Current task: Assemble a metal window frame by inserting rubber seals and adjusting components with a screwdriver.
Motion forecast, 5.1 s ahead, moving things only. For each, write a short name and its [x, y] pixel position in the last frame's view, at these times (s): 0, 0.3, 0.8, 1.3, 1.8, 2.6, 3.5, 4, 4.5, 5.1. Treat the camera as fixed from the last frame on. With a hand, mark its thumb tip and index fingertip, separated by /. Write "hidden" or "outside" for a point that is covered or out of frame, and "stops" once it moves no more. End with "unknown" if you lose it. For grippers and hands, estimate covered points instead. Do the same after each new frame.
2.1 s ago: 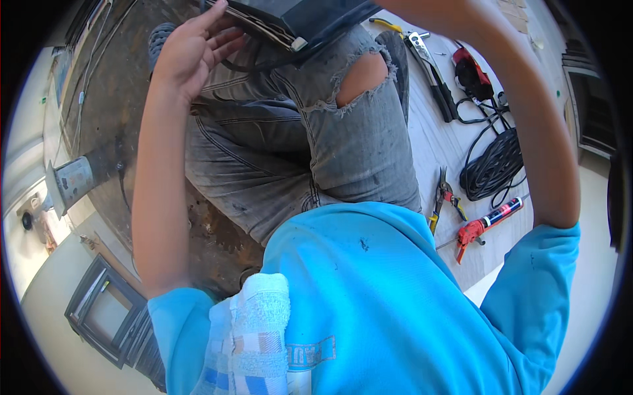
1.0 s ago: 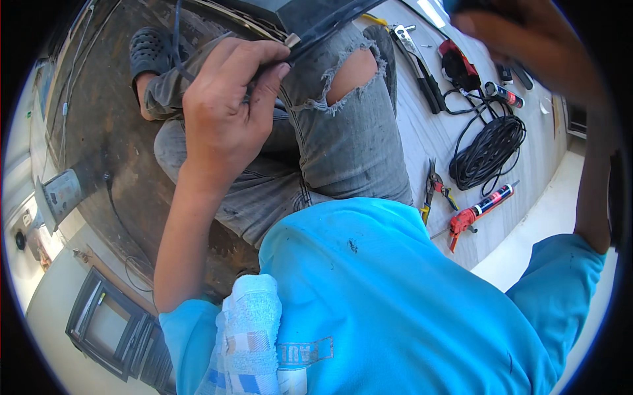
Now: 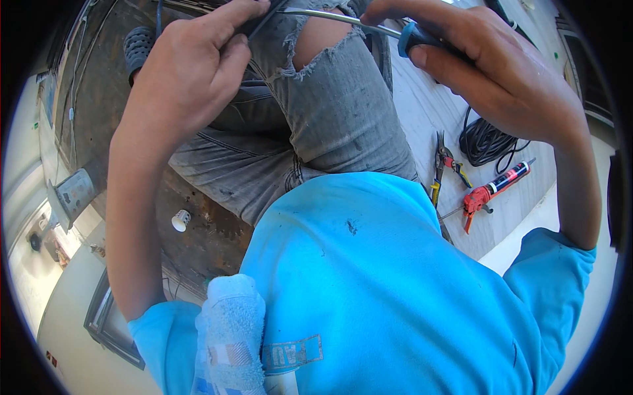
dark metal window frame: [262, 8] hidden hidden hidden hidden hidden outside outside outside outside
black rubber seal strip: [159, 18] [151, 31] [152, 33] hidden hidden hidden [148, 45] [170, 29] [163, 49] [147, 45]
blue and black screwdriver: [410, 39] [388, 24] [390, 16] [353, 3] [360, 23] [369, 31] [425, 96] [415, 118] stops
yellow-handled tin snips: [443, 163] [443, 163] [443, 163] [443, 163] [443, 163] [443, 163] [443, 163] [443, 163] [443, 163] [457, 130]
left hand: [240, 42]/[266, 5] [241, 49]/[260, 9] [247, 45]/[258, 9] [255, 48]/[266, 10] [240, 47]/[259, 10] [245, 51]/[260, 11] [238, 45]/[233, 26] [227, 57]/[231, 47] [250, 55]/[238, 44] [253, 27]/[250, 14]
right hand: [434, 60]/[394, 31] [426, 34]/[383, 6] [406, 24]/outside outside outside [391, 38]/[390, 26] [422, 105]/[424, 90] [445, 99]/[446, 93] [431, 191]/[462, 158] [451, 167]/[450, 137]

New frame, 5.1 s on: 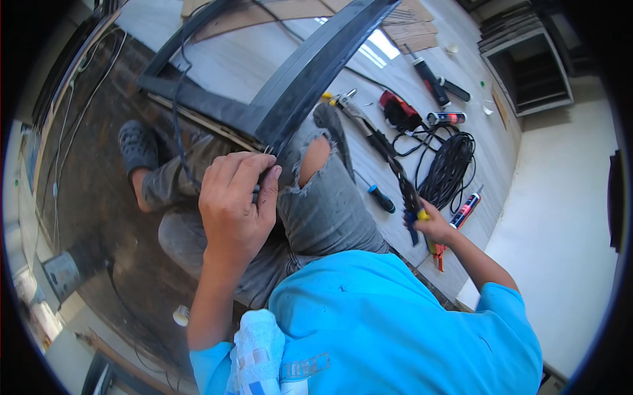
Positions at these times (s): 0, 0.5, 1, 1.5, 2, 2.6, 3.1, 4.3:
dark metal window frame: [282, 79] [310, 33] [304, 27] [317, 28] [294, 30] [318, 29] [316, 30] [299, 64]
black rubber seal strip: [186, 168] [180, 145] [184, 113] [202, 109] [163, 134] hidden hidden hidden
yellow-handled tin snips: [409, 197] [355, 65] [343, 55] [348, 59] [308, 89] [334, 87] [334, 89] [335, 82]
left hand: [271, 164]/[270, 155] [319, 90]/[312, 86] [309, 84]/[303, 85] [328, 85]/[321, 84] [325, 56]/[317, 53] [362, 44]/[355, 39] [371, 39]/[364, 36] [341, 28]/[331, 21]
right hand: [411, 227]/[405, 204] [354, 49]/[339, 46] [346, 33]/[331, 25] [355, 36]/[341, 27] [311, 57]/[301, 48] [341, 58]/[325, 45] [341, 59]/[325, 49] [343, 55]/[331, 43]

